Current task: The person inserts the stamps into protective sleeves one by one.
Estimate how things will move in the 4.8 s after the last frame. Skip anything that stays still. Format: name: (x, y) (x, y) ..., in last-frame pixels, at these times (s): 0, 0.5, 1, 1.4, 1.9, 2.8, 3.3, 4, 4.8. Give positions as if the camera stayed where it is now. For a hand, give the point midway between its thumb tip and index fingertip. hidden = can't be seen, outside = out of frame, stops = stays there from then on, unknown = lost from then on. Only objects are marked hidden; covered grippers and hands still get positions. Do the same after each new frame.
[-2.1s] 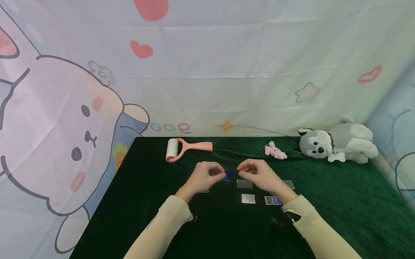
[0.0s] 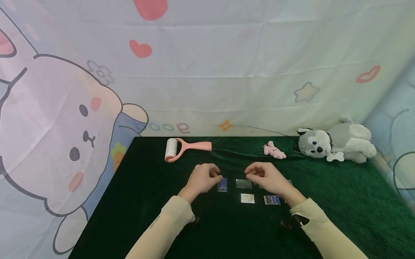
white stamp: (247, 199) (247, 199) (247, 199) (247, 199) (248, 198) (254, 192) (259, 190) stops
left hand: (219, 172) (222, 169) (223, 168) (223, 168) (224, 168) (230, 170) (235, 173) (240, 178) (240, 178)
right hand: (243, 172) (246, 178) (245, 184) (243, 190) (244, 194) (250, 186) (255, 183) (258, 181) (258, 180)

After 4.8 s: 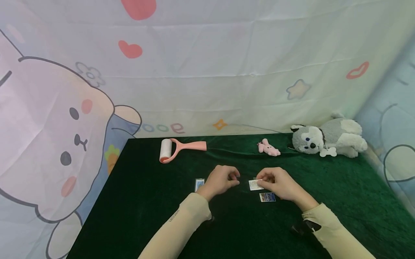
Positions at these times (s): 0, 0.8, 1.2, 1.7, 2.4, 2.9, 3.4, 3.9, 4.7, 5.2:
white stamp: (255, 185) (253, 180) (249, 175) (246, 173) (243, 171) (241, 171) (241, 172) stops
clear plastic sleeve: (242, 182) (239, 180) (235, 177) (232, 176) stops
left hand: (235, 176) (232, 172) (228, 173) (225, 173) stops
right hand: (253, 178) (251, 173) (249, 170) (245, 169) (243, 167) (242, 167) (241, 168) (240, 169) stops

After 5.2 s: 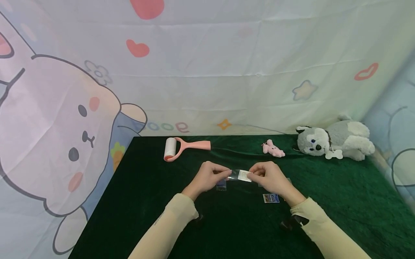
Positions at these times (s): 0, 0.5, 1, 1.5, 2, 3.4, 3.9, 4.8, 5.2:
clear plastic sleeve: (234, 175) (234, 175) (234, 174) (233, 174) (233, 174) (236, 174) (237, 175) (241, 180) (239, 179)
left hand: (229, 170) (229, 170) (230, 170) (232, 172) stops

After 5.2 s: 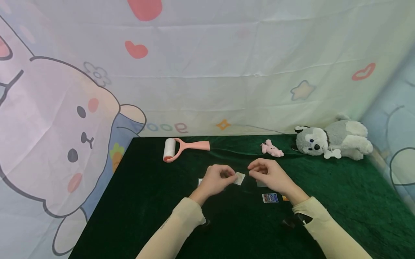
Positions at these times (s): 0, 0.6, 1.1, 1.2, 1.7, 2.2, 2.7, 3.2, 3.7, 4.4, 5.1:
blue multicolored picture stamp: (270, 198) (270, 198) (270, 198) (270, 198) (270, 198) (270, 198) (270, 198) (271, 197) (275, 193) (280, 189) (282, 187)
left hand: (234, 173) (231, 177) (231, 178) (231, 178) (234, 171) (236, 171) (243, 172) (250, 171) (256, 173) (262, 177) (261, 180)
right hand: (245, 168) (248, 170) (249, 171) (249, 171) (253, 172) (261, 178) (265, 190) (265, 191) (269, 187) (275, 183) (276, 181)

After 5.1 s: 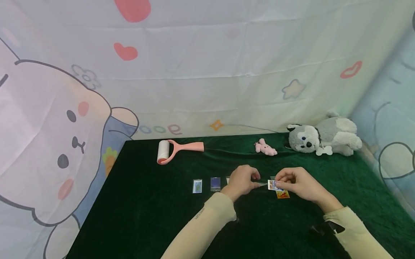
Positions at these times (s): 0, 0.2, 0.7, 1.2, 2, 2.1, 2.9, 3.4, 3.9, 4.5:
blue multicolored picture stamp: (276, 185) (276, 185) (275, 179) (271, 177) (258, 175) (256, 175) (252, 173) stops
clear plastic sleeve: (261, 183) (262, 184) (259, 178) (249, 176) (241, 177) (240, 178) (241, 182) (239, 181) stops
left hand: (256, 179) (256, 178) (253, 173) (242, 168) (235, 173) stops
right hand: (270, 179) (271, 179) (269, 173) (265, 171) (252, 170) (250, 169) (248, 168) stops

